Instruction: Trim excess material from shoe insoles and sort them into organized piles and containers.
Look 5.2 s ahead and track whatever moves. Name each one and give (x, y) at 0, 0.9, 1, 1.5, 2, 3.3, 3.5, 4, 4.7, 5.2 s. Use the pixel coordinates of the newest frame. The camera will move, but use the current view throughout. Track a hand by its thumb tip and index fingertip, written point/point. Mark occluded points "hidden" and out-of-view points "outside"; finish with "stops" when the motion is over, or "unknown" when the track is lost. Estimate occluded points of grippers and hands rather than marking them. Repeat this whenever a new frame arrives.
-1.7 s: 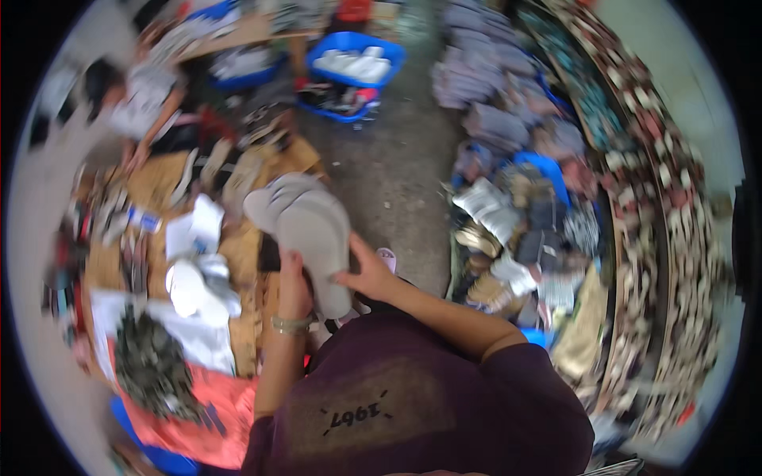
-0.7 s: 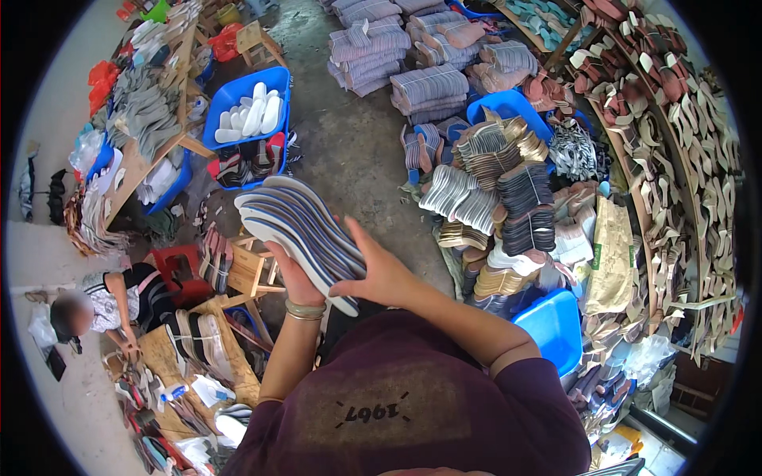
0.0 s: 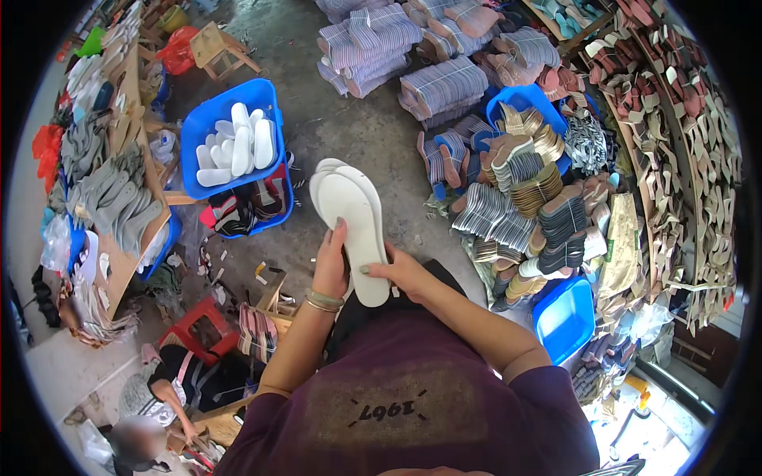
small stack of white insoles: (352, 226) (438, 120) (450, 116) (466, 100) (455, 77) (469, 61) (469, 65) (470, 71) (458, 74) (466, 73)
left hand: (335, 221)/(355, 219) (358, 219)/(348, 216) (360, 204)/(350, 201) (361, 138)/(357, 140) (341, 109)/(341, 118) (460, 64)/(467, 66) (457, 67)/(469, 66) (456, 69)/(471, 73) (444, 68)/(457, 69) (448, 67)/(464, 70)
right hand: (365, 270)/(371, 242) (436, 141)/(422, 150) (445, 136)/(431, 144) (458, 113)/(446, 117) (441, 87)/(432, 93) (463, 81)/(458, 88) (480, 104)/(477, 107) (471, 103)/(470, 107) (457, 113)/(456, 115) (522, 88)/(521, 98)

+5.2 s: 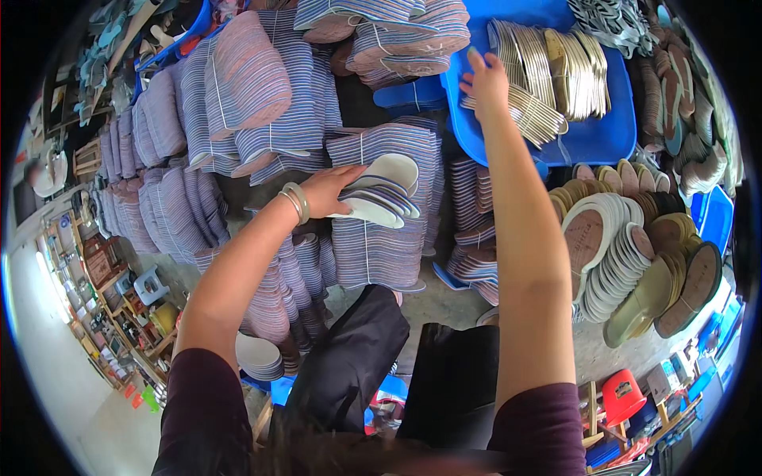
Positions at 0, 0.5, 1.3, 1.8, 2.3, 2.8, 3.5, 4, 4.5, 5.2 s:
left hand: (347, 210)/(364, 165) (377, 123)/(370, 80) (408, 98)/(413, 61) stops
right hand: (468, 51)/(482, 57) (443, 49)/(460, 44) (455, 51)/(467, 46) (454, 51)/(463, 48) (454, 44)/(467, 48) (453, 42)/(456, 18) (453, 47)/(451, 25) (453, 34)/(446, 11) (449, 32)/(448, 12) (441, 51)/(445, 14)

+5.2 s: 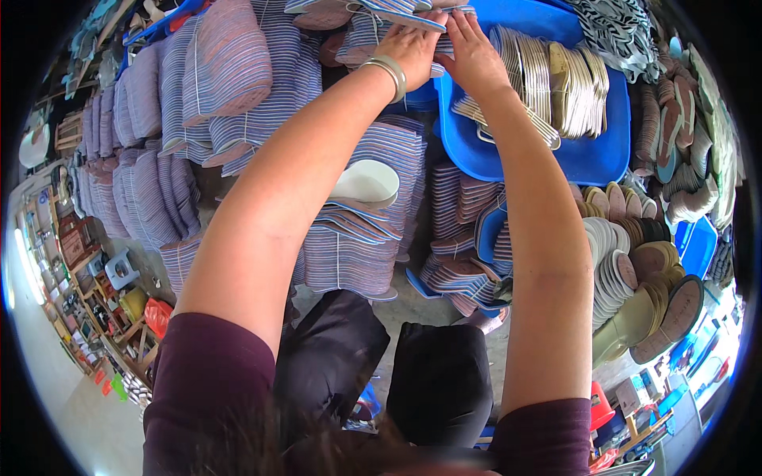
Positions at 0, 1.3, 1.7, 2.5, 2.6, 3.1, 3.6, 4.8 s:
thick stack of brown-backed insoles with striped edges: (411, 26) (419, 57) (458, 172) (471, 244) (511, 200) outside outside (267, 407)
left hand: (433, 49)/(445, 13) (393, 42)/(409, 19) (408, 59)/(415, 31) (333, 470)/(313, 442) (303, 464)/(277, 442) outside outside (261, 412)/(267, 401)
right hand: (436, 52)/(447, 13) (442, 71)/(435, 41) (453, 218)/(494, 190) (489, 321)/(550, 244) (497, 294)/(577, 197) outside outside (256, 402)/(260, 387)

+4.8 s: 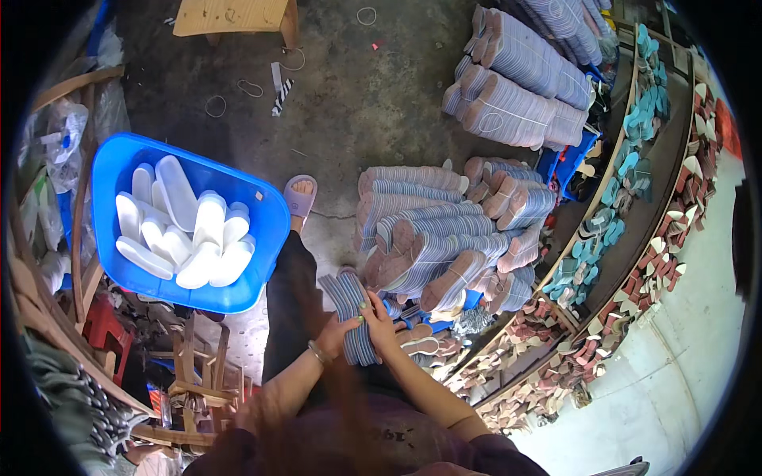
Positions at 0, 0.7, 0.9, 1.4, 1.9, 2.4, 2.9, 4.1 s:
thick stack of brown-backed insoles with striped edges: (351, 314) (356, 302) (363, 298) (355, 290) (367, 207) (512, 38) outside hidden
left hand: (358, 321)/(360, 310) (363, 306)/(363, 294) (372, 305)/(370, 290) (362, 296)/(364, 282) (382, 216)/(373, 192) (525, 47)/(501, 38) outside unknown
right hand: (363, 307)/(367, 293) (366, 288)/(369, 276) (373, 285)/(378, 273) (362, 276)/(368, 260) (381, 195)/(382, 164) (533, 32)/(518, 27) outside unknown

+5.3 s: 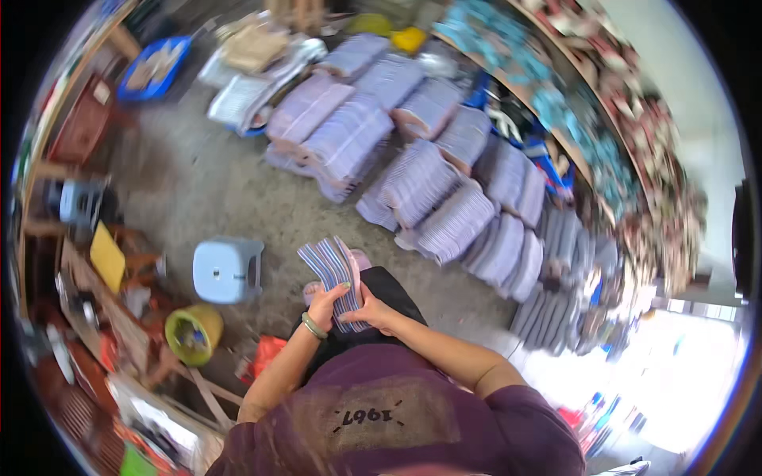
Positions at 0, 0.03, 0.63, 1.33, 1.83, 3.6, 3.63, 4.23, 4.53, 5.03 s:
thick stack of brown-backed insoles with striped edges: (337, 280) (342, 281) (473, 324) (492, 359) (497, 360) (497, 373) (501, 381) (548, 380) (573, 380) (577, 407)
left hand: (345, 288)/(347, 276) (349, 290)/(352, 278) (472, 338)/(472, 330) (488, 370)/(489, 361) (491, 372)/(492, 360) (478, 383)/(485, 373) (482, 393)/(490, 382) (540, 389)/(546, 382) (570, 386)/(571, 381) (579, 411)/(576, 410)
right hand: (343, 317)/(347, 281) (345, 321)/(350, 284) (450, 349)/(464, 329) (483, 372)/(479, 361) (489, 367)/(487, 360) (473, 387)/(487, 383) (478, 394)/(491, 392) (533, 392)/(539, 386) (565, 386)/(565, 384) (570, 406)/(568, 407)

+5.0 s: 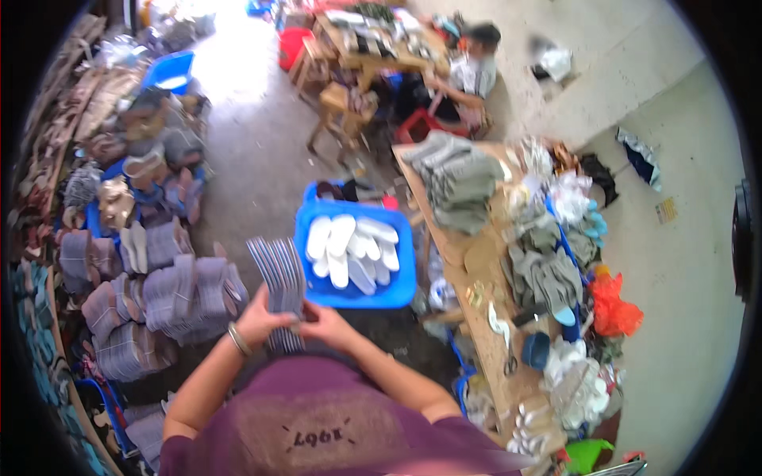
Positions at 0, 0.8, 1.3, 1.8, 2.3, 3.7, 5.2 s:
thick stack of brown-backed insoles with striped edges: (282, 292) (289, 127) (272, 63) (295, 25) (315, 17) outside outside
left hand: (295, 319)/(287, 282) (290, 129)/(295, 130) (272, 63)/(278, 63) (296, 27)/(299, 28) (315, 17)/(316, 21) outside outside
right hand: (296, 328)/(293, 293) (286, 139)/(291, 140) (267, 74)/(275, 74) (290, 38)/(298, 36) (310, 24)/(317, 24) outside outside

